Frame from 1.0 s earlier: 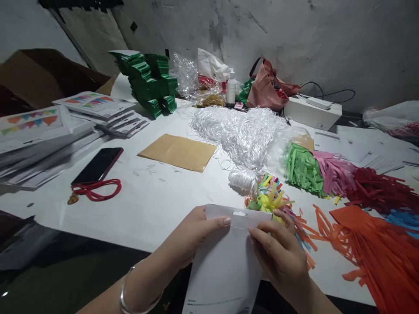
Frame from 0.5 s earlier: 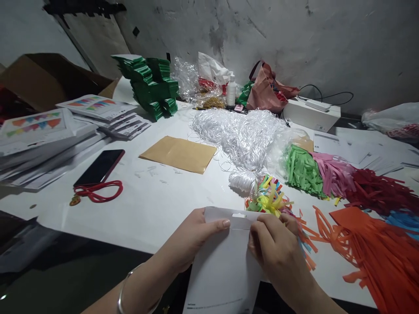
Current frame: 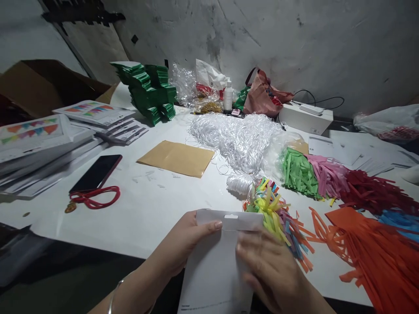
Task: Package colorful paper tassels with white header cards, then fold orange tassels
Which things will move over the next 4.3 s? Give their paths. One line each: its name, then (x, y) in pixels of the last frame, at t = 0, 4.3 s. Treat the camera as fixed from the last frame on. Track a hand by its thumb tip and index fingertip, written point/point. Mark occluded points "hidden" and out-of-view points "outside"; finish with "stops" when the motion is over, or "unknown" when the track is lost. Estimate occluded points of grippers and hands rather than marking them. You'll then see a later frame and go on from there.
white printed packaging box: (217, 269) (198, 204)
left hand: (227, 223)/(231, 220) (199, 235)/(209, 220)

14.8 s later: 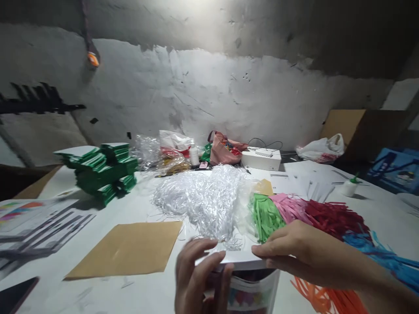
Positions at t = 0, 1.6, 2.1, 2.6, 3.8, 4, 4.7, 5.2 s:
white printed packaging box: (247, 288) (255, 279) (223, 283) outside outside outside outside outside
glossy tan sticker sheet: (130, 249) (130, 249) (130, 249) (130, 249) (130, 249) (130, 249) (122, 255) (138, 268)
right hand: (266, 261)/(259, 270) (270, 282)/(255, 254) (263, 269)/(259, 238) outside outside outside (162, 248)/(166, 258) (163, 304)/outside

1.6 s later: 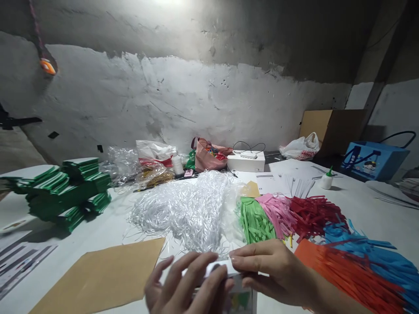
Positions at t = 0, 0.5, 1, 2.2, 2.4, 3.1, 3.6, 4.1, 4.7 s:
white printed packaging box: (229, 295) (199, 305) outside outside outside outside outside outside outside
glossy tan sticker sheet: (98, 277) (98, 277) (98, 277) (98, 277) (98, 277) (86, 293) (103, 306) (103, 309) (107, 309)
right hand: (246, 295)/(228, 267) (241, 281)/(234, 249) outside outside outside (140, 274)/(144, 285) outside outside outside

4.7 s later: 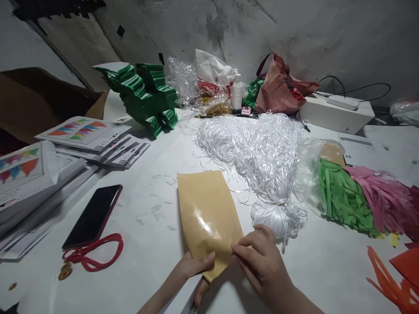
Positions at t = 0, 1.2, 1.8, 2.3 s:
white printed packaging box: (185, 298) (188, 299) outside hidden
glossy tan sticker sheet: (208, 220) (198, 215) (217, 204) (217, 204)
left hand: (215, 249)/(200, 296) (208, 238)/(209, 263) outside unknown
right hand: (243, 251)/(233, 248) (257, 263)/(254, 259) outside/(253, 232) unknown

